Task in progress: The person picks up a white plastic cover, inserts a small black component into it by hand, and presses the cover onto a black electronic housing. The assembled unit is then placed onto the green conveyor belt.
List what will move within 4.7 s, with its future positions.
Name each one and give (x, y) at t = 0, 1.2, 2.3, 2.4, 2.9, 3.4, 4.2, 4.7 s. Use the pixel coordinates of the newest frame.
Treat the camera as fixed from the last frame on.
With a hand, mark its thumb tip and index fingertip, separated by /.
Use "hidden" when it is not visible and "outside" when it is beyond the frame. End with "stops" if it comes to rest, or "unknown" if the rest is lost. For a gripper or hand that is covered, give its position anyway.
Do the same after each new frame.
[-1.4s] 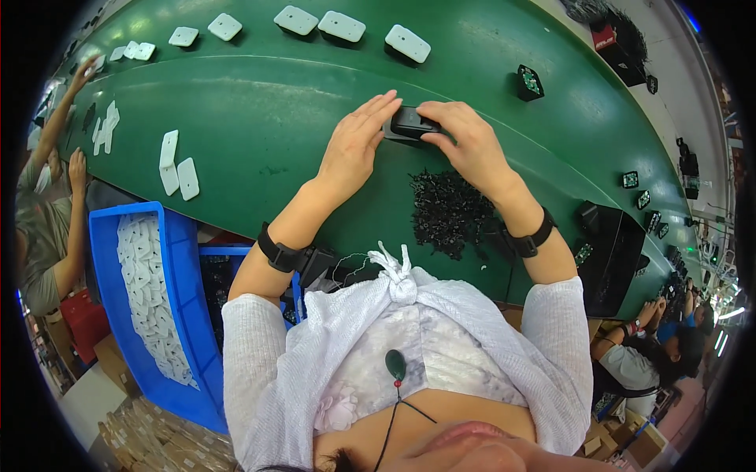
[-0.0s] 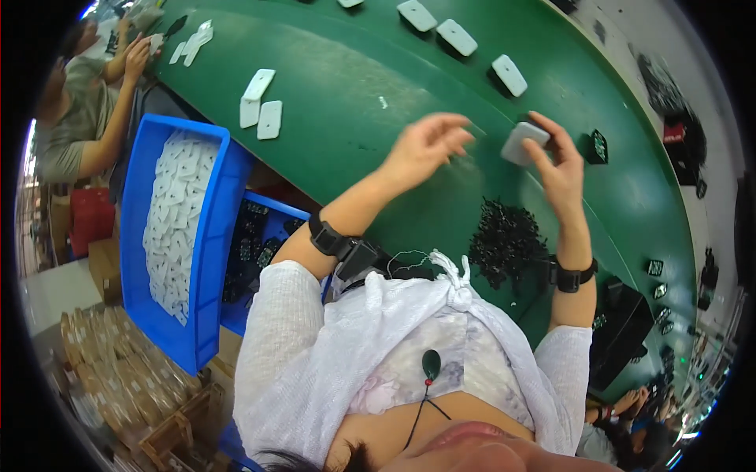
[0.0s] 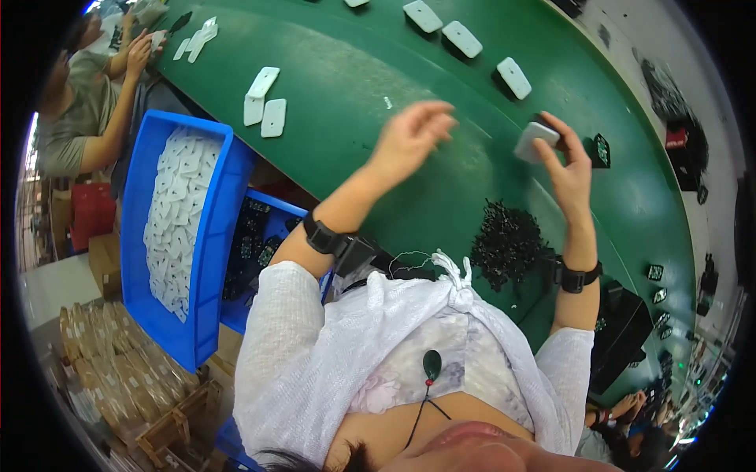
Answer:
white plastic cover: (535, 143) (573, 115) stops
black electronic housing: (543, 125) (560, 114) stops
white plastic cover: (263, 81) (390, 94) (487, 189) (490, 198) (500, 182) (506, 176) (494, 161) (479, 143)
small black component: hidden hidden (506, 187) (502, 188) (500, 184) (494, 171) (485, 153) (477, 137)
left hand: (448, 119)/(449, 111) (379, 110)/(390, 89) (479, 180)/(490, 170) (488, 187)/(497, 176) (486, 182)/(492, 173) (491, 185)/(491, 182) (475, 140)/(477, 137) (474, 136)/(476, 114)
right hand: (536, 142)/(544, 113) (545, 134)/(554, 124) (509, 194)/(516, 192) (509, 194)/(515, 192) (504, 192)/(510, 192) (497, 185)/(500, 183) (543, 155)/(558, 147) (597, 147)/(600, 138)

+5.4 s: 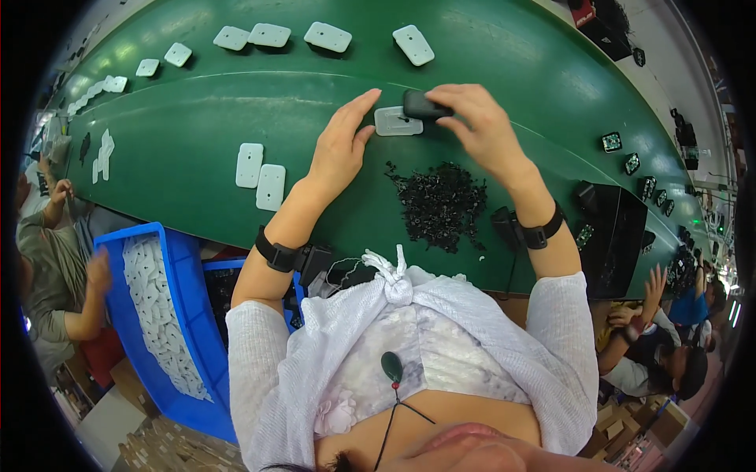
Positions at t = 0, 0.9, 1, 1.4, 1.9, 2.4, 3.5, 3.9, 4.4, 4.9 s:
white plastic cover: (398, 120) (393, 111) (392, 118) (376, 124) (474, 74) (469, 64) stops
black electronic housing: (425, 105) (388, 100) (382, 103) (376, 97) (465, 82) (460, 74) stops
white plastic cover: (249, 165) (249, 165) (249, 165) (249, 165) (250, 158) (223, 176) (392, 143) (397, 143) (401, 139) (390, 152)
left hand: (367, 130)/(377, 94) (388, 126)/(378, 101) (383, 128)/(381, 120) (377, 135)/(379, 125) (267, 142)/(233, 151) (215, 152)/(212, 148) (384, 154)/(399, 137) (391, 148)/(395, 137) (388, 150)/(393, 144) (375, 161)/(374, 157)
right hand: (447, 119)/(436, 92) (415, 101)/(406, 79) (406, 116)/(399, 91) (413, 107)/(407, 76) (472, 74)/(460, 59) (466, 60)/(471, 43) (407, 144)/(405, 135) (411, 148)/(415, 142) (406, 149)/(415, 148) (393, 156)/(415, 142)

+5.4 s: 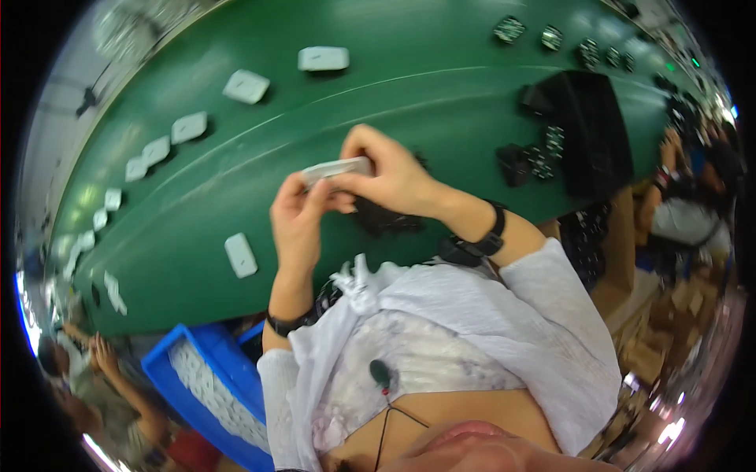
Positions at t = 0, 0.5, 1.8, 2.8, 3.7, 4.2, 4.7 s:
white plastic cover: (337, 172) (325, 165) (272, 186) (305, 162) (306, 162) (307, 162) (283, 156)
black electronic housing: (513, 164) (513, 164) (506, 153) (329, 138) (304, 159) (303, 147) (279, 144)
left hand: (323, 180)/(328, 174) (319, 172)/(322, 171) (251, 164)/(255, 164) (300, 178)/(285, 146) (295, 192)/(295, 158) (304, 164)/(287, 145) (280, 156)/(268, 139)
right hand: (335, 179)/(350, 165) (343, 178)/(337, 166) (514, 165)/(491, 149) (354, 144)/(334, 118) (327, 164)/(299, 152) (314, 151)/(299, 131) (299, 150)/(277, 125)

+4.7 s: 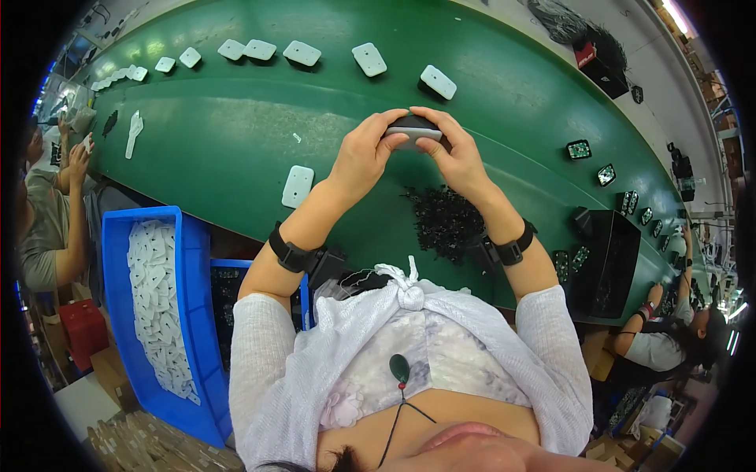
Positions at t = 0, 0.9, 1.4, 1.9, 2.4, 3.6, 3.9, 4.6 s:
white plastic cover: (413, 135) (404, 151) (400, 157) (398, 162) (399, 160) (408, 163) (416, 169) (415, 170)
black electronic housing: (413, 124) (402, 133) (404, 138) (407, 145) hidden (460, 141) stops
small black component: hidden hidden hidden hidden (403, 157) (416, 164) stops
left hand: (402, 133)/(401, 114) (392, 144)/(392, 122) (389, 146)/(395, 121) (391, 175)/(390, 129) (388, 172)/(393, 136) (392, 172)/(400, 141) (403, 173)/(415, 144) (403, 174)/(415, 145)
right hand: (418, 140)/(415, 110) (424, 144)/(412, 114) (414, 153)/(409, 114) (417, 156)/(411, 123) (427, 158)/(414, 148) (424, 170)/(421, 163) stops

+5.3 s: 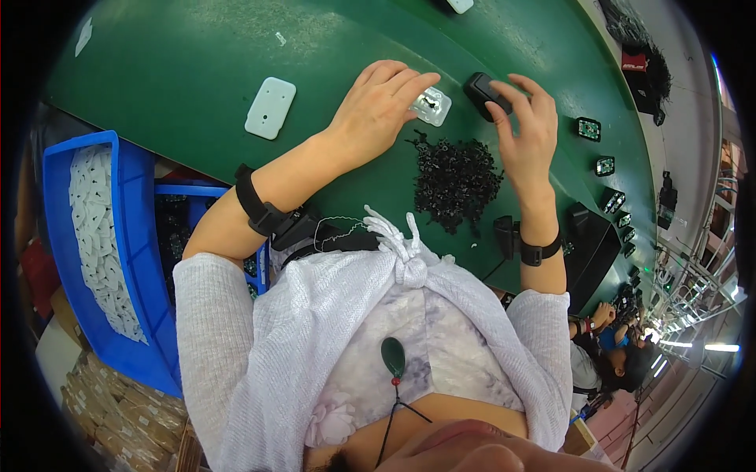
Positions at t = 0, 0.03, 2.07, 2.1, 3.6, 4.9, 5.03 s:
white plastic cover: (430, 105) (431, 106) (431, 103) (431, 100) (442, 83) (524, 35) (524, 35)
black electronic housing: (487, 96) (485, 96) (487, 96) (489, 96) (431, 62) (507, 38) (507, 38)
white plastic cover: (269, 107) (269, 107) (269, 107) (269, 107) (269, 107) (271, 89) (293, 88)
left hand: (410, 110)/(437, 78) (410, 111)/(437, 78) (412, 110)/(435, 76) (413, 107)/(434, 73) (420, 85)/(415, 80) (262, 113)/(269, 84) (273, 97)/(282, 78)
right hand: (488, 104)/(495, 85) (486, 106)/(492, 89) (487, 104)/(496, 78) (488, 105)/(497, 78) (449, 79)/(450, 51) (430, 113)/(439, 103) (414, 129)/(422, 118)

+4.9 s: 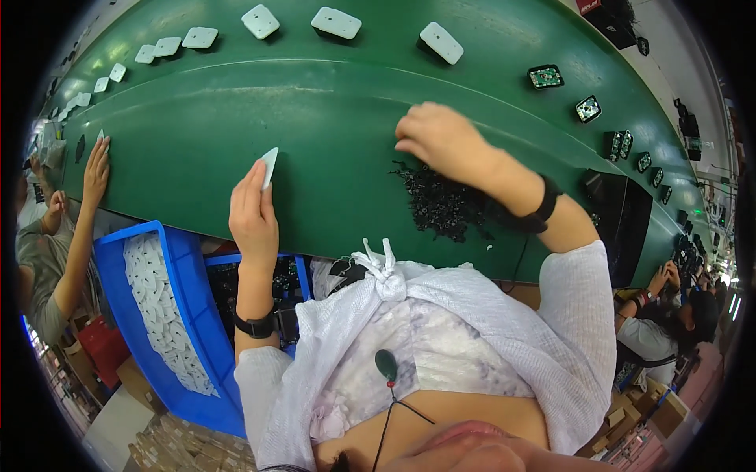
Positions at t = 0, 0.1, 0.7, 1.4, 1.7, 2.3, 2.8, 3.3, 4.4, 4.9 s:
white plastic cover: (268, 166) (281, 161) (344, 143) (396, 143) (396, 134) (396, 136) (410, 147) (361, 126) (368, 125) hidden
black electronic housing: (545, 77) (545, 77) (545, 77) (545, 77) (545, 77) (545, 77) (545, 77) (524, 69) (390, 120) (377, 122)
small black component: hidden hidden hidden (399, 133) (398, 138) (399, 146) (399, 153) (358, 120) hidden hidden
left hand: (269, 186)/(266, 163) (271, 172)/(272, 156) (330, 147)/(335, 136) (387, 140)/(394, 132) (387, 144)/(389, 120) (386, 150)/(387, 145) (392, 157)/(397, 148) (348, 98)/(351, 96) (353, 137)/(363, 102) (351, 147)/(368, 114)
right hand: (404, 142)/(408, 130) (399, 160)/(400, 149) (409, 148)/(410, 142) (409, 130)/(409, 126) (414, 143)/(418, 140) (407, 153)/(416, 141) (414, 153)/(429, 139) (520, 52)/(537, 46) (410, 128)/(398, 102) (400, 130)/(381, 110)

